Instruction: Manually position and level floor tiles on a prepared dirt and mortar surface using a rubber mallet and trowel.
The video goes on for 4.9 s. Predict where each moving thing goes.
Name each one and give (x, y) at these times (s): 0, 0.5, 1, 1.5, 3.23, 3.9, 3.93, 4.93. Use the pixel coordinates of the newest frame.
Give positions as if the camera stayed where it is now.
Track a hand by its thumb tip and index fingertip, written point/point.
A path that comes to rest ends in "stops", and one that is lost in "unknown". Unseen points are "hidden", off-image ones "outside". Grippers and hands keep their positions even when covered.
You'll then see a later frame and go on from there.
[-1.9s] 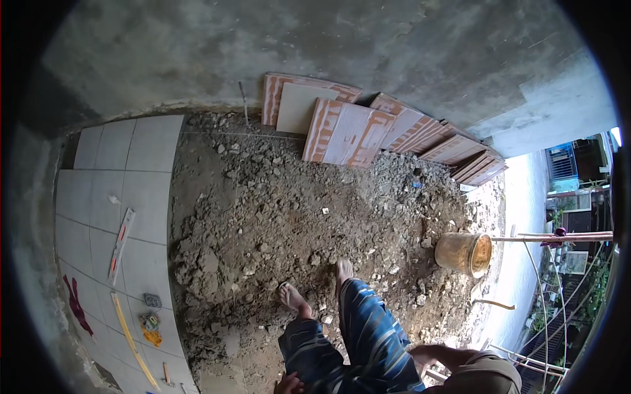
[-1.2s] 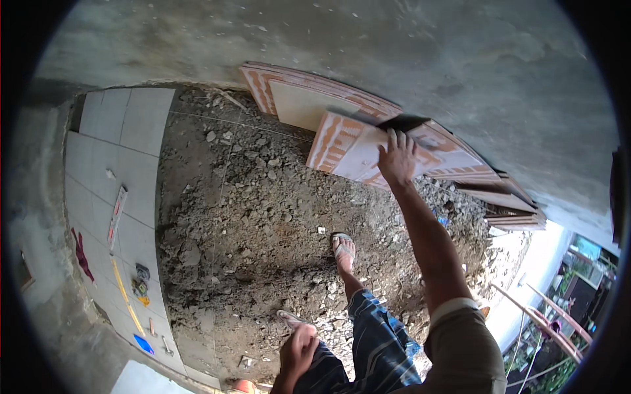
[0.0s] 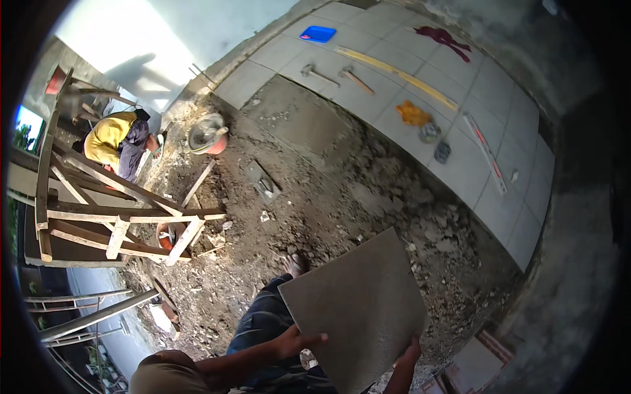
large gray square floor tile: (357, 307) (310, 182) (290, 125) (283, 106) stops
left hand: (325, 335)/(328, 324) (246, 193)/(266, 200) (250, 126)/(256, 140) (256, 115)/(258, 119) (261, 120)/(262, 123) (263, 118)/(264, 122) (263, 118)/(264, 122) (281, 97)/(265, 92)
right hand: (414, 331)/(407, 329) (385, 183)/(392, 191) (330, 112)/(335, 120) (311, 95)/(315, 98) (316, 99)/(319, 101) stops

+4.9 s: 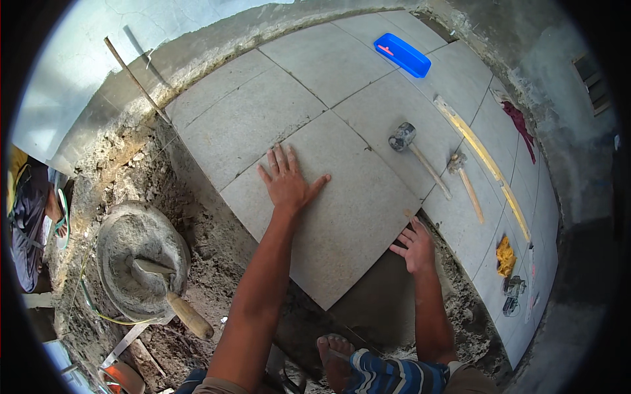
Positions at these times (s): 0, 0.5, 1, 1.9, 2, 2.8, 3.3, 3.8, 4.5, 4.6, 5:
rubber mallet with wooden handle: (413, 152) (413, 149) (418, 160) (334, 156) (346, 154) (331, 169) (314, 166) (348, 163) (363, 209) (371, 205) (391, 208)
left hand: (328, 178)/(287, 147) (319, 183)/(284, 145) (311, 191)/(261, 158) (321, 194)/(267, 155) unknown
right hand: (415, 219)/(407, 218) (428, 170)/(438, 159) (418, 199)/(413, 207) (345, 191)/(352, 192) (351, 189)/(354, 191) (335, 204)/(340, 202) (325, 204)/(333, 206) (360, 213)/(365, 211) (384, 243)/(386, 244) (384, 244)/(386, 245) (383, 250)/(383, 244)

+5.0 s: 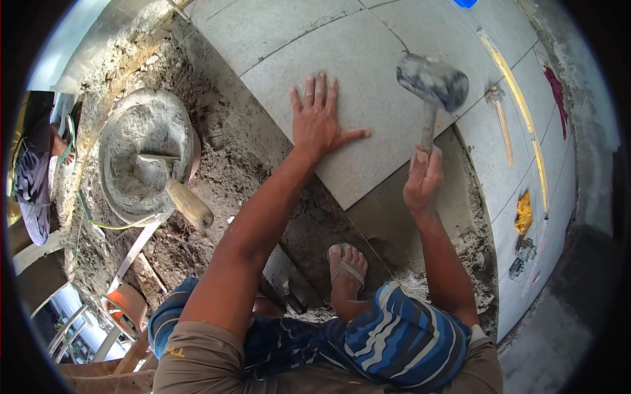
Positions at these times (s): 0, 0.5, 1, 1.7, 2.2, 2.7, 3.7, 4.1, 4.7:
rubber mallet with wooden handle: (430, 108) (429, 119) (416, 126) (421, 128) (431, 90) (387, 60) (371, 77) (428, 75) (423, 96)
left hand: (369, 136)/(332, 78) (370, 135)/(333, 79) (371, 140)/(335, 80) (371, 140)/(333, 83) (363, 120)/(325, 65) (357, 115)/(319, 61) unknown
right hand: (415, 153)/(415, 148) (420, 166)/(420, 161) (416, 171)/(418, 167) (425, 165)/(425, 163) (423, 132)/(420, 134) (394, 107)/(401, 111) (393, 112)/(400, 114) (422, 131)/(428, 134) (421, 141)/(424, 145)

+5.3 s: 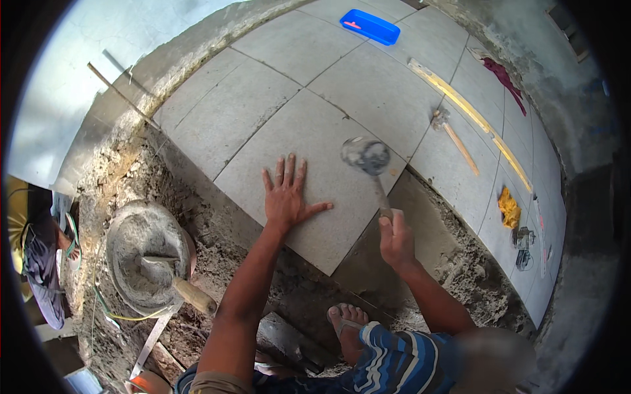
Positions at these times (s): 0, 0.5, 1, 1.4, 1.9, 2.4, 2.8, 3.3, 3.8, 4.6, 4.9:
rubber mallet with wooden handle: (375, 176) (395, 181) (367, 178) (347, 124) (299, 135) (296, 127) (291, 136) (323, 115) (373, 224) (365, 247) (366, 246)
left hand: (331, 207)/(302, 159) (296, 178)/(283, 161) (291, 179)/(285, 163) (301, 182)/(284, 162) (322, 204)/(283, 162) unknown
right hand: (381, 222)/(385, 218) (382, 216)/(378, 217) (364, 219)/(369, 220) (362, 184)/(363, 189) (326, 168)/(336, 169) (320, 164)/(330, 165) (316, 169)/(327, 170) (343, 173)/(348, 179) (388, 256)/(388, 260) (377, 271)/(383, 276) (378, 274)/(382, 279)

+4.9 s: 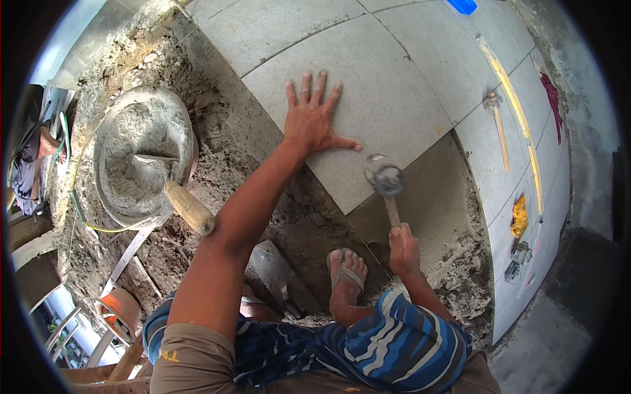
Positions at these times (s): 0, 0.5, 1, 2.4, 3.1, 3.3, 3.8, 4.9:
rubber mallet with wooden handle: (388, 195) (384, 197) (379, 191) (432, 147) (430, 116) (427, 97) (407, 55) (458, 75)
right hand: (392, 229)/(393, 235) (388, 226)/(391, 233) (387, 226)/(388, 232) (428, 182)/(424, 192) (426, 150)/(424, 160) (429, 139)/(423, 150) (411, 95)/(409, 105) (414, 95)/(412, 107)

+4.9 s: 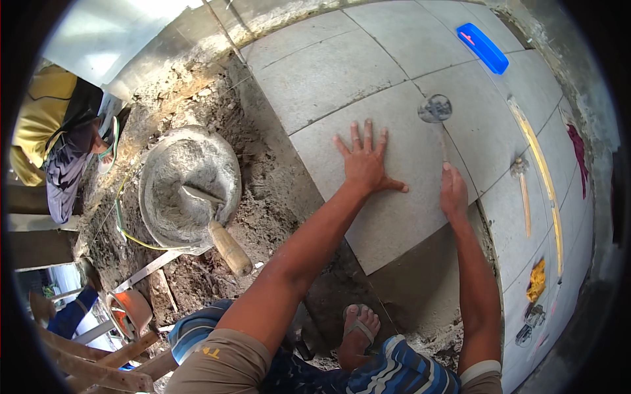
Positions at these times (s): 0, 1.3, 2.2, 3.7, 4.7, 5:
flat rectangular steel trowel: (301, 340) (280, 331) (312, 220) (419, 366) (430, 268) (371, 316)
right hand: (444, 166)/(443, 176) (298, 333)/(312, 334) (320, 175)/(330, 186) (422, 326)/(422, 328) (444, 228)/(439, 238) (387, 275)/(390, 284)

